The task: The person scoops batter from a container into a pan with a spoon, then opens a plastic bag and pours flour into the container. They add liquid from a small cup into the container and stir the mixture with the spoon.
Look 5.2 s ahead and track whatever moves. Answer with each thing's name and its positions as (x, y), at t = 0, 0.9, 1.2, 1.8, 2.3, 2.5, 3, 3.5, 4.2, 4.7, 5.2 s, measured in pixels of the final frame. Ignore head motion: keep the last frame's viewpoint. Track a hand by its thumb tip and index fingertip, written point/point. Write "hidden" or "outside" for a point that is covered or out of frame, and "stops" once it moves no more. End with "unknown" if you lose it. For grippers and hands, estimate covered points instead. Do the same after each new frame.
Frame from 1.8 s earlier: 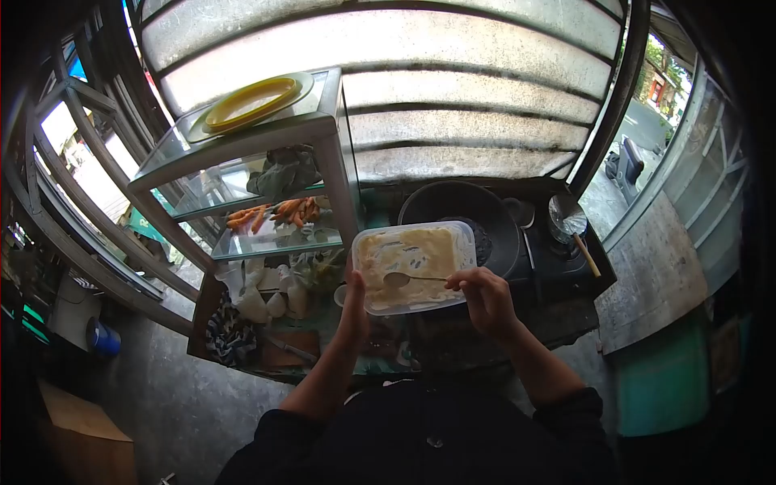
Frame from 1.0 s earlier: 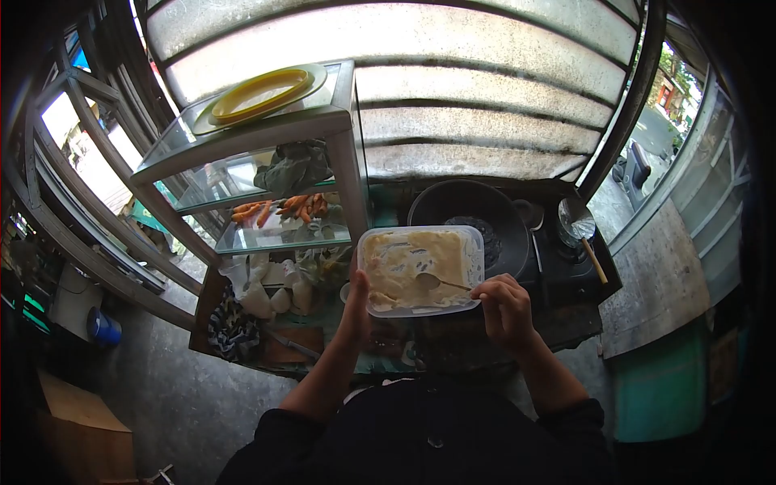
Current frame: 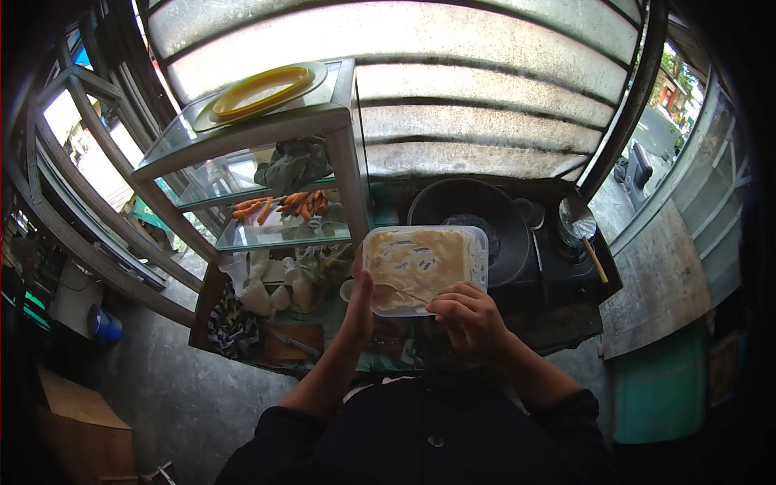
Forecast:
clear plastic batter container: (424, 269) (417, 260) (394, 249) (380, 248) (415, 257) (418, 265) (412, 273) (404, 268) (395, 262) (410, 273) (443, 261)
metal spoon: (406, 295) (459, 267) (495, 234) (504, 234) (440, 260) (432, 272) (406, 290) (383, 300) (496, 243) (501, 246) (493, 240)
left hand: (360, 272)/(375, 256) (357, 264)/(375, 251) (340, 262)/(355, 252) (323, 265)/(343, 254) (352, 263)/(369, 251) (354, 268)/(371, 254) (351, 267)/(357, 249) unknown
right hand: (436, 316)/(434, 310) (519, 257)/(503, 264) (546, 241)/(532, 243) (529, 238)/(522, 241) (492, 252)/(481, 254) (466, 279)/(462, 279) (445, 288)/(435, 292) (424, 311)/(417, 312) (544, 242)/(529, 246) (508, 250)/(505, 250) (542, 224)/(531, 229)

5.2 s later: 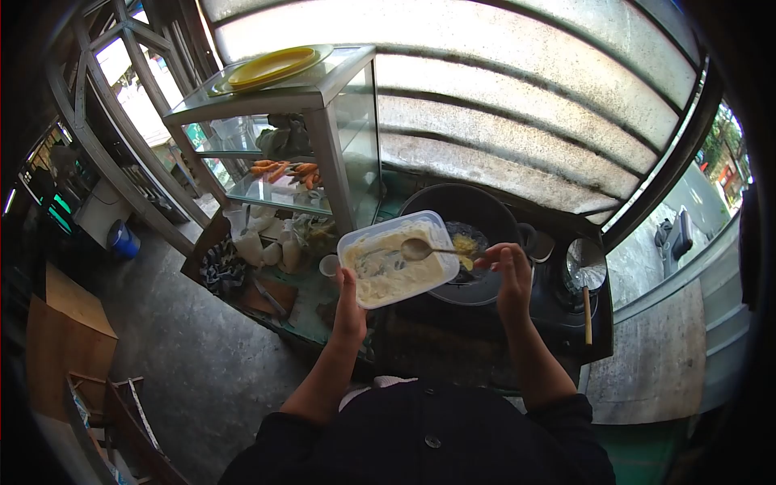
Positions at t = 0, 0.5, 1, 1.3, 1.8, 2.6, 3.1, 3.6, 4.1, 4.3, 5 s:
clear plastic batter container: (398, 258) (426, 281) (386, 262) (379, 261) (386, 266) hidden hidden hidden (382, 265) (379, 265) (372, 265)
metal spoon: (441, 251) (409, 290) (478, 255) (497, 258) (497, 244) (420, 299) (428, 298) (423, 304) (491, 256) (496, 262) (502, 264)
left hand: (339, 271)/(350, 257) (361, 283)/(369, 263) (337, 277)/(336, 261) (325, 278)/(325, 262) (331, 281)/(333, 264) unknown
right hand: (505, 250)/(490, 252) (442, 298)/(438, 299) (527, 261)/(512, 262) (510, 273)/(507, 269) (543, 258)/(531, 255) (458, 304)/(453, 306) (462, 303)/(458, 306) (473, 283)/(458, 294) (542, 259)/(527, 261) (519, 262)/(514, 265) (515, 267)/(514, 267)

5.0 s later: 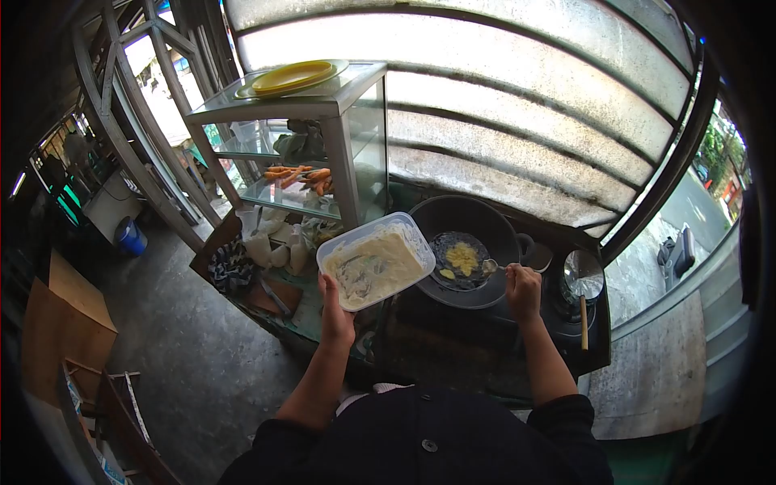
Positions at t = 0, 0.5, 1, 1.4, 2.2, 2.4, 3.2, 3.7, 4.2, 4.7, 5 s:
clear plastic batter container: (376, 261) (374, 264) (368, 262) (376, 260) (406, 282) (405, 280) (413, 284) (419, 286) stops
metal spoon: (498, 267) (495, 271) (500, 264) (500, 241) (418, 295) (416, 291) (415, 298) (407, 300) (425, 290) (415, 295) (415, 296)
left hand: (324, 276)/(329, 264) (322, 280)/(328, 268) (315, 278)/(327, 266) (323, 275)/(332, 262) (342, 286)/(350, 260) (344, 287)/(348, 259) unknown
right hand: (511, 270)/(510, 270) (510, 271)/(508, 272) (509, 267)/(508, 266) (524, 247)/(520, 248) (453, 296)/(448, 301) (462, 290)/(456, 294) (455, 294)/(449, 298) (450, 302)/(445, 305) (455, 292)/(454, 294) (455, 287)/(448, 292) (458, 281)/(445, 290)

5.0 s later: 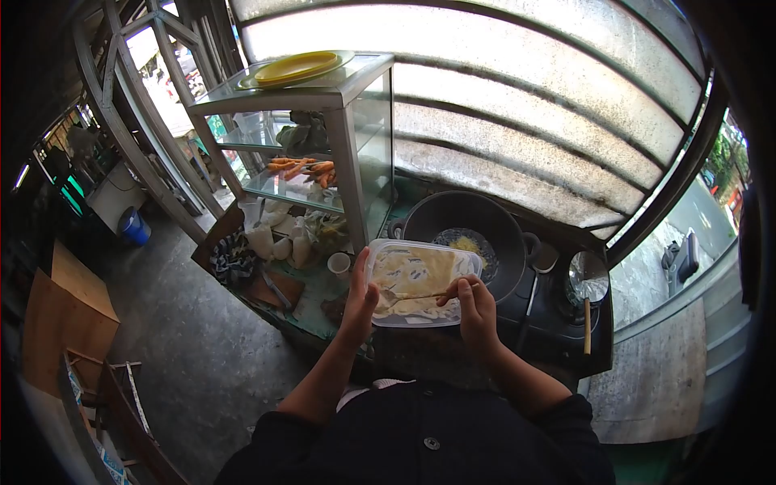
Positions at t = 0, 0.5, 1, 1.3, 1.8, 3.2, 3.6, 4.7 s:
clear plastic batter container: (422, 281) (385, 261) (373, 255) hidden hidden (403, 267) hidden hidden
metal spoon: (417, 296) (490, 254) (462, 256) (457, 251) (455, 249) (420, 279) (415, 293) (442, 273)
left hand: (370, 286)/(367, 250) (334, 271)/(335, 255) (320, 271)/(322, 256) unknown
right hand: (461, 283)/(448, 291) (541, 256)/(528, 260) (470, 260)/(470, 259) (468, 257)/(468, 258) (466, 257)/(466, 256) (452, 289)/(451, 288) (453, 276)/(446, 290) (468, 282)/(469, 280)

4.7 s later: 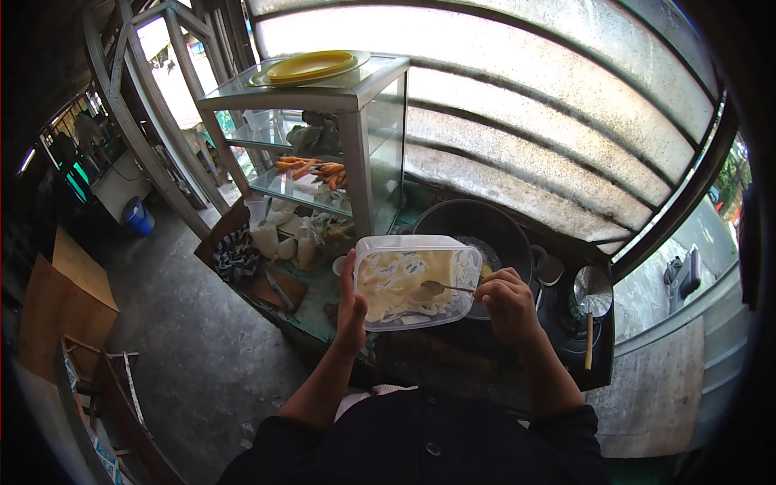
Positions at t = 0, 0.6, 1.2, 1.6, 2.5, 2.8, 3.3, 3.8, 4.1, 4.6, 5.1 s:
clear plastic batter container: hidden (425, 281) (379, 260) (379, 263) (420, 281) (418, 280) (416, 280) (411, 273) (415, 275) (418, 277) (405, 270)
metal spoon: (452, 287) (447, 291) (509, 261) (507, 272) (420, 301) (414, 304) (420, 282) (443, 270) (425, 284) (432, 289) (456, 283)
right hand: (478, 297)/(479, 296) (499, 279)/(487, 287) (542, 264)/(536, 269) (527, 275)/(526, 278) (456, 300)/(451, 307) (447, 293)/(439, 302) (466, 290)/(457, 290) (472, 297)/(472, 290) (455, 299)/(454, 293) (482, 275)/(469, 284) (490, 298)/(490, 295)

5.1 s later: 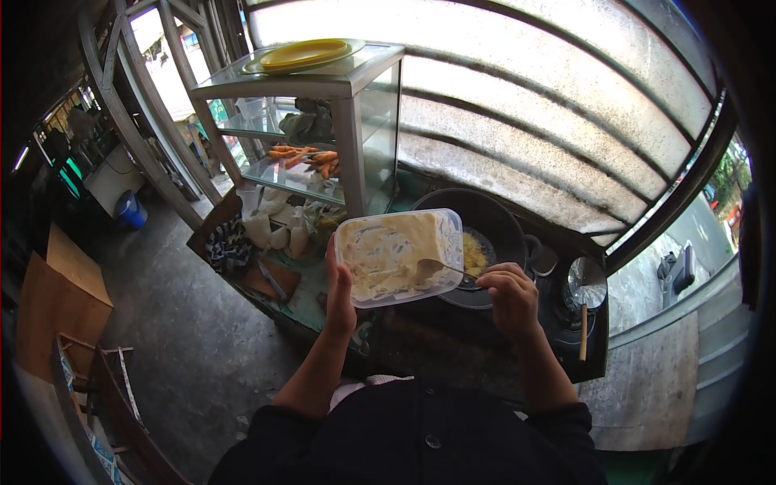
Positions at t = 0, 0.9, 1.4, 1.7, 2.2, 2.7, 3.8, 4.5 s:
clear plastic batter container: (399, 257) (418, 253) (428, 251) (414, 251) (372, 234) hidden hidden (377, 238)
metal spoon: (451, 269) (444, 283) (453, 281) (492, 251) (486, 265) (496, 251) (468, 267) (474, 256)
right hand: (485, 285)/(485, 282) (482, 285)/(479, 287) (507, 253)/(494, 264) (542, 249)/(528, 255) (505, 273)/(505, 276) (525, 262)/(519, 266) (523, 254)/(507, 263) (499, 261)/(497, 262)

